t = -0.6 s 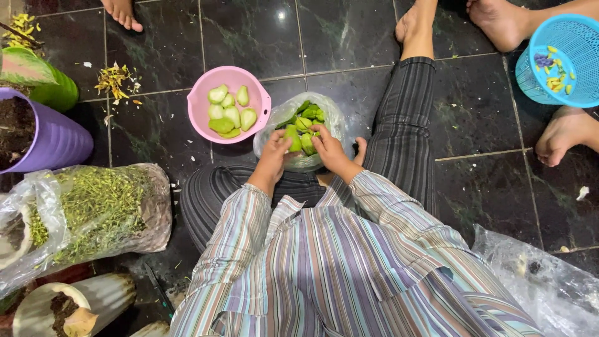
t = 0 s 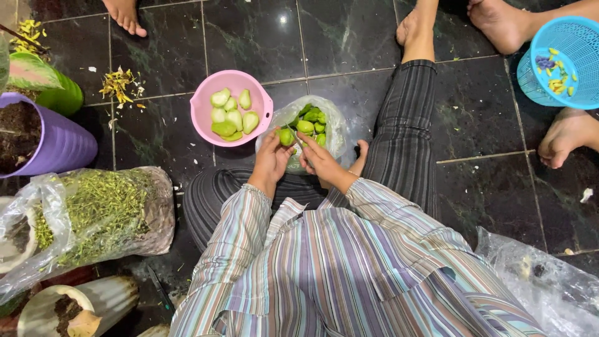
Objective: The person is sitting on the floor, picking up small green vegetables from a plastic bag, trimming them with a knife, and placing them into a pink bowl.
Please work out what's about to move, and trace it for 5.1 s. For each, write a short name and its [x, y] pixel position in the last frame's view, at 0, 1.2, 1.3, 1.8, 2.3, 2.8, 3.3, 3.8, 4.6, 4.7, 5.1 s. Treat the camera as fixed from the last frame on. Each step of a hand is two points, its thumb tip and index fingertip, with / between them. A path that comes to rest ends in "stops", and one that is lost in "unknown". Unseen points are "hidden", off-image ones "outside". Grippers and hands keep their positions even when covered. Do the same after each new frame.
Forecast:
small kitchen knife: [297, 137] [295, 132] [295, 132] [297, 132] [295, 132] [294, 132] [294, 132] [293, 132] [301, 130] [301, 130] [348, 99]
small green chayote: [285, 137] [291, 135] [292, 135] [290, 134] [291, 135] [292, 136] [293, 138] [300, 139] [298, 144] [298, 145] [281, 138]
left hand: [278, 133]/[279, 126] [287, 136]/[289, 125] [287, 136]/[291, 127] [297, 140]/[287, 122] [300, 143]/[289, 123] [300, 144]/[286, 124] [305, 146]/[285, 124] [307, 144]/[294, 128] [310, 147]/[297, 151] [308, 148]/[297, 152] [296, 144]/[285, 134]
right hand: [307, 147]/[297, 134] [304, 150]/[298, 131] [303, 150]/[299, 131] [299, 149]/[295, 126] [304, 153]/[297, 131] [302, 152]/[296, 130] [302, 149]/[296, 130] [304, 148]/[298, 128] [309, 150]/[302, 128] [308, 151]/[302, 128] [348, 113]/[360, 87]

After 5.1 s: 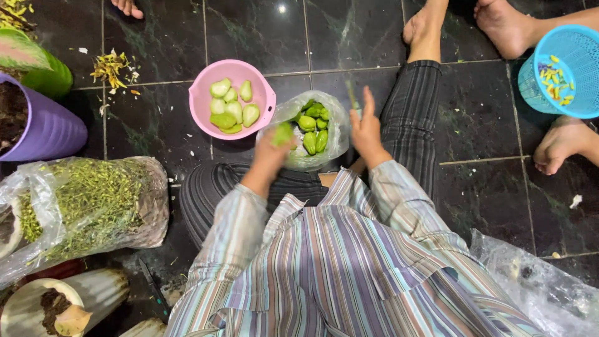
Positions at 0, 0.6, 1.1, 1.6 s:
small kitchen knife: [353, 97] [332, 98] [315, 99] [310, 119]
small green chayote: [282, 134] [236, 89] stops
small green chayote: [310, 142] [306, 136] [303, 131] [290, 136]
left hand: [298, 141]/[286, 130] [212, 119]/[218, 116] [297, 148]/[294, 117] [299, 142]/[288, 122]
right hand: [351, 111]/[365, 85] [301, 146]/[304, 107] [306, 120]/[319, 105] [317, 125]/[309, 115]

